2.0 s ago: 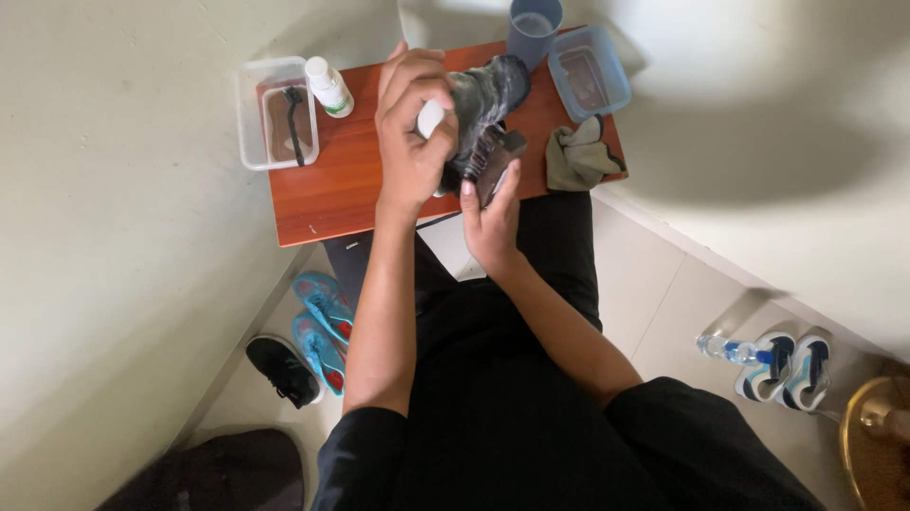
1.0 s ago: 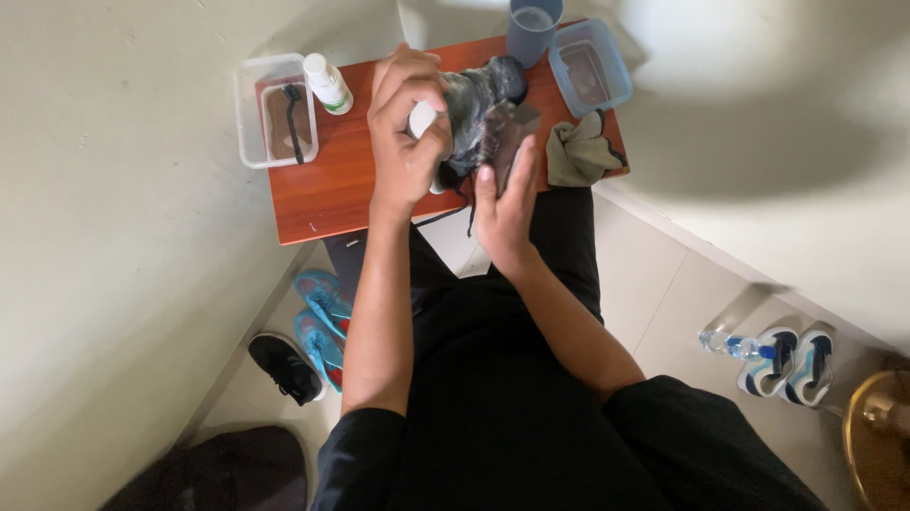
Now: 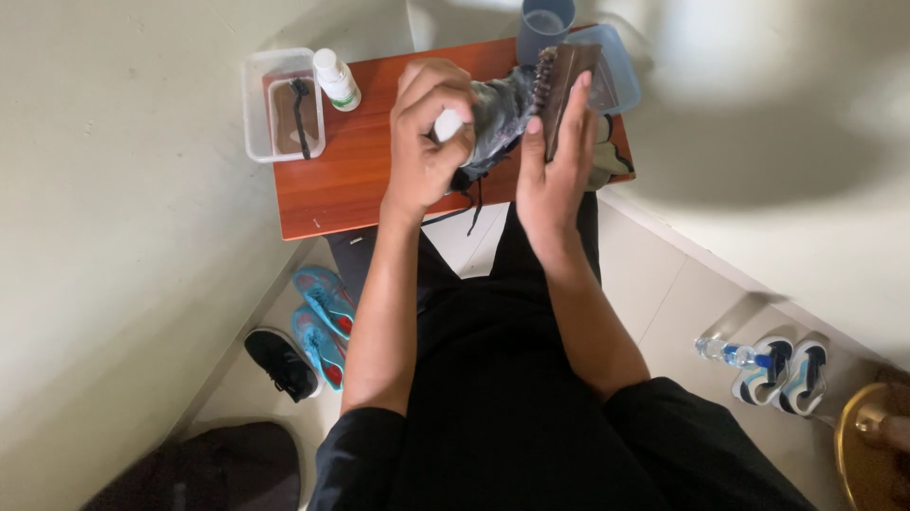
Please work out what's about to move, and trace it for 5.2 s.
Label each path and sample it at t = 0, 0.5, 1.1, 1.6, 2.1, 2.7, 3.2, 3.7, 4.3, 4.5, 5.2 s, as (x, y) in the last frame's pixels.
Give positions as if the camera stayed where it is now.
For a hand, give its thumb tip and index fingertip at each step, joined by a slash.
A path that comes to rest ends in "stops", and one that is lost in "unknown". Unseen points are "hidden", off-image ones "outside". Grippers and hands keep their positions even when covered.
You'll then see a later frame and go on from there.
dark grey high-top sneaker with white sole: (488, 116) (490, 114) (486, 113) (506, 113) (508, 105) (510, 107) (510, 99) (497, 95) (489, 94) (490, 93) (480, 96)
brown wooden shoe brush: (560, 91) (552, 102) (536, 136) (547, 135) (522, 138) (529, 126) (516, 155) (482, 172) (489, 167) (513, 136) (519, 126)
left hand: (467, 130)/(465, 126) (462, 129)/(460, 126) (461, 123)/(456, 124) (480, 129)/(477, 127) (490, 129)/(488, 127) (502, 127)/(507, 109) (493, 116)/(497, 100) (475, 109)/(476, 95) (467, 107)/(463, 96) (469, 110)/(467, 101) (458, 112)/(457, 100)
right hand: (536, 124)/(588, 78) (530, 136)/(578, 87) (525, 165)/(560, 120) (523, 172)/(577, 133) (496, 179)/(547, 148) (502, 169)/(555, 131) (487, 182)/(538, 154) (461, 182)/(483, 162) (470, 180)/(500, 161) (487, 163)/(536, 139) (493, 155)/(543, 124)

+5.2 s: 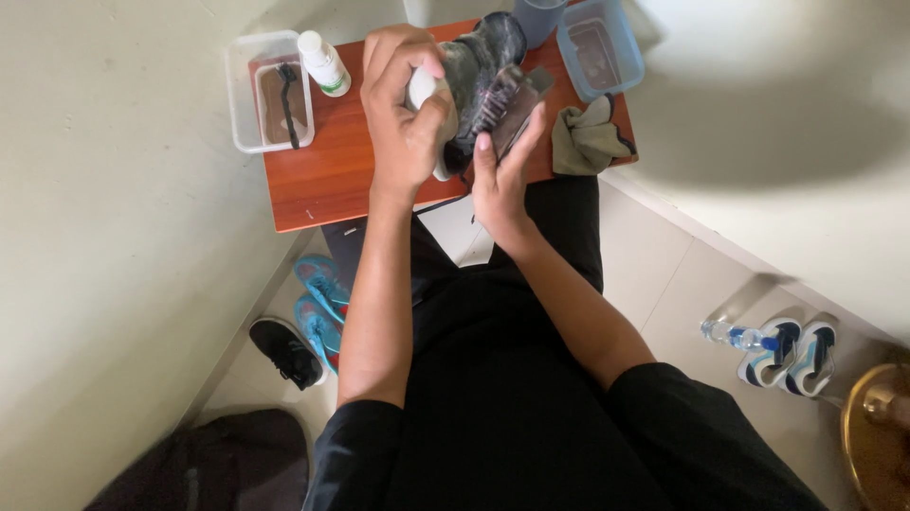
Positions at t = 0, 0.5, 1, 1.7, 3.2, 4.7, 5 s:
dark grey high-top sneaker with white sole: (464, 78) (464, 80) (458, 81) (460, 91) (430, 60) (427, 67) (429, 48)
brown wooden shoe brush: (512, 108) (517, 111) (490, 154) (480, 175) (485, 64) (493, 117) (496, 91)
left hand: (441, 96)/(439, 83) (441, 99)/(440, 86) (432, 98)/(434, 83) (426, 102)/(440, 75) (419, 36)/(425, 42) (398, 64)/(409, 72) (413, 40)/(415, 43)
right hand: (486, 140)/(538, 105) (494, 139)/(546, 102) (473, 186)/(510, 152) (471, 207)/(492, 163) (494, 68)/(486, 45) (527, 145)/(481, 99) (515, 89)/(486, 85)

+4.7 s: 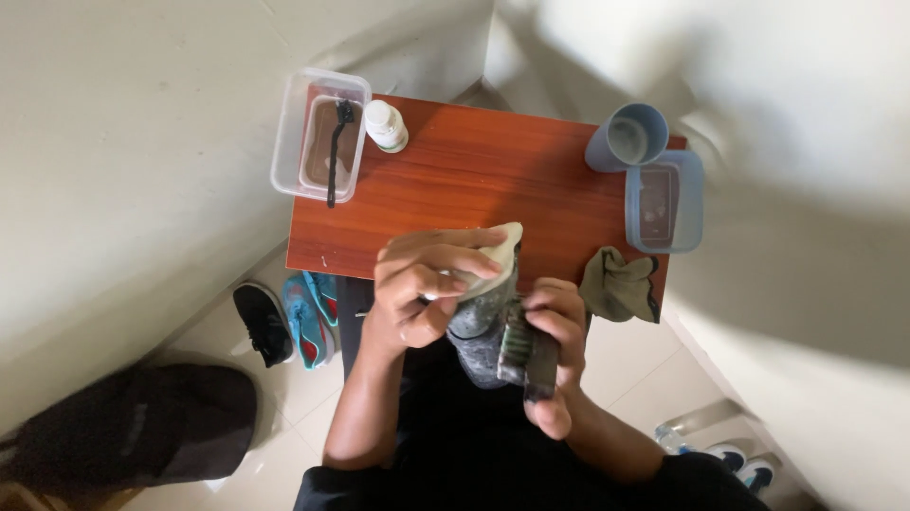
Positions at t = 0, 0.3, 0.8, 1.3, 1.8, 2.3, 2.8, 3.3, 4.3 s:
dark grey high-top sneaker with white sole: (481, 305) (489, 297) (502, 299) (505, 324) (483, 338) (484, 354) (486, 356) (482, 358) (499, 361)
brown wooden shoe brush: (529, 352) (544, 277) (562, 322) (551, 362) (538, 364) (517, 380) (552, 363) (543, 363) (565, 366)
left hand: (453, 299)/(462, 295) (476, 284)/(477, 281) (494, 279)/(510, 279) (508, 304)/(527, 312) (501, 307)/(512, 311) (506, 325)/(512, 327) (516, 331)/(514, 329) (514, 330)/(514, 325) (534, 334)/(534, 329)
right hand: (551, 415)/(525, 316) (563, 297)/(537, 255) (550, 378)/(565, 277) (500, 393)/(575, 343) (492, 403)/(532, 339) (479, 403)/(521, 335) (515, 373)/(545, 308) (502, 377)/(534, 311) (534, 382)/(560, 319)

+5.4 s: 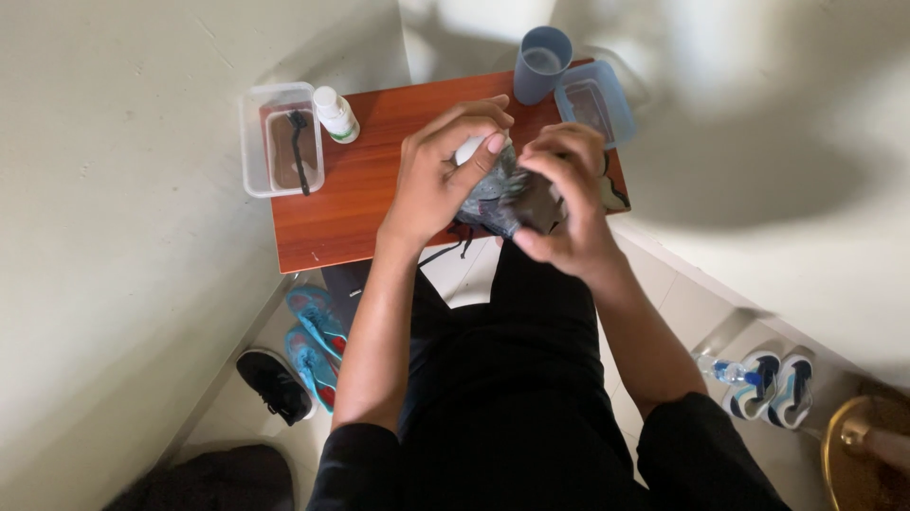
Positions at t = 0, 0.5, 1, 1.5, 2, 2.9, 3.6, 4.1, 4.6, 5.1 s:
dark grey high-top sneaker with white sole: (489, 182) (484, 196) (467, 206) (460, 212) (471, 212) (467, 246) (474, 251) (480, 261) (486, 253) (492, 249)
brown wooden shoe brush: (533, 199) (528, 166) (511, 179) (503, 191) (509, 193) (517, 266) (527, 214) (532, 214) stops
left hand: (506, 135)/(507, 141) (494, 155)/(497, 156) (457, 177)/(459, 178) (440, 195)/(438, 196) (449, 201)/(444, 201) (484, 211)/(476, 217) (501, 211)/(494, 212) (504, 221)/(498, 226) stops
right hand: (513, 231)/(519, 165) (532, 173)/(524, 140) (512, 189)/(503, 164) (498, 206)/(496, 181) (501, 209)/(498, 185) (525, 317)/(515, 242) (534, 217)/(527, 195) (538, 213)/(527, 196) (534, 229)/(532, 195) (532, 217)/(529, 192)

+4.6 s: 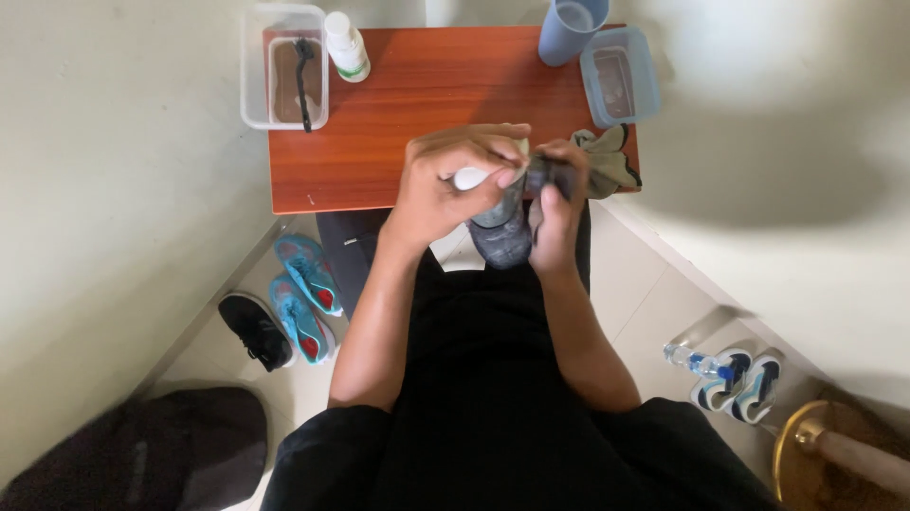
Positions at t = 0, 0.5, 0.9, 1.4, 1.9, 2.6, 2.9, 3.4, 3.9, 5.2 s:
dark grey high-top sneaker with white sole: (498, 207) (505, 204) (493, 190) (492, 182) (497, 181) (519, 115) (509, 101) (532, 91) (556, 96) (487, 109)
brown wooden shoe brush: (549, 176) (550, 174) (533, 219) (533, 211) (534, 215) (544, 104) (561, 104) (558, 78) stops
olive-grey cloth with black trim: (606, 160) (606, 160) (606, 160) (606, 160) (606, 160) (606, 160) (606, 160) (606, 160) (591, 156) (514, 87)
left hand: (525, 174)/(516, 181) (526, 175)/(516, 179) (502, 158)/(488, 161) (489, 152)/(475, 158) (506, 156)/(491, 158) (490, 96)/(489, 74) (477, 90)/(472, 60) (505, 71)/(503, 47) (535, 83)/(539, 53) (475, 97)/(479, 77)
right hand: (548, 191)/(549, 156) (546, 180)/(546, 153) (522, 254)/(526, 199) (521, 240)/(521, 194) (496, 258)/(519, 190) (555, 118)/(552, 129) (528, 125)/(563, 119) (550, 100)/(562, 116) (605, 134)/(621, 128) (487, 109)/(482, 102)

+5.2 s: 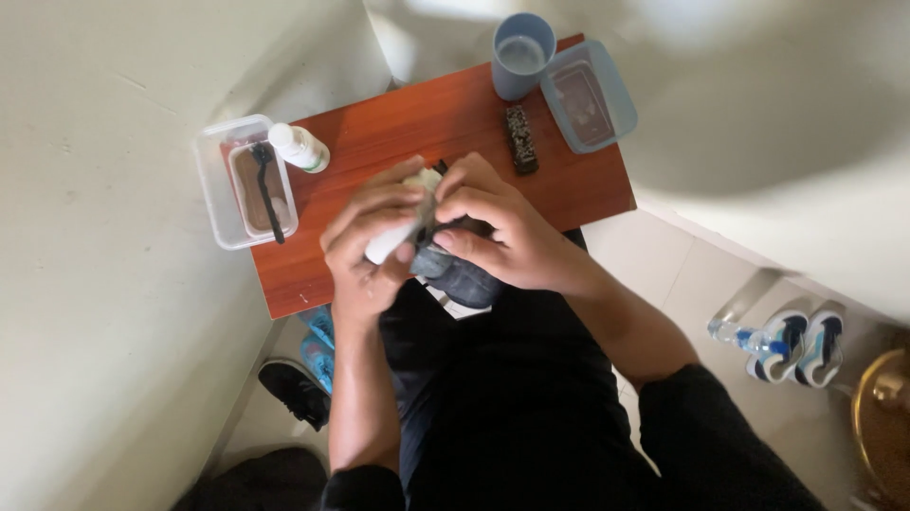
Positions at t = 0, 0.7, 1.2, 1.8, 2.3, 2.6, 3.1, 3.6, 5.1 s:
dark grey high-top sneaker with white sole: (432, 248) (419, 244) (418, 240) (415, 215) (425, 191) (427, 193) (439, 194) (448, 201) (432, 212)
olive-grey cloth with black trim: (455, 224) (446, 206) (448, 207) (459, 196) (459, 175) (515, 175) (514, 155) (536, 172) (413, 241)
left hand: (416, 244)/(418, 215) (389, 257)/(395, 225) (383, 260)/(386, 227) (385, 222)/(385, 192) (402, 184)/(394, 160) (393, 184)/(385, 157) (409, 188)/(400, 161) (418, 194)/(408, 165) (407, 200)/(422, 154)
right hand: (437, 236)/(431, 226) (442, 206)/(445, 213) (459, 186)/(454, 198) (480, 287)/(485, 291) (481, 262)/(489, 265) (571, 136)/(566, 135) (536, 200)/(529, 156) (565, 177)/(584, 190) (484, 235)/(485, 244)

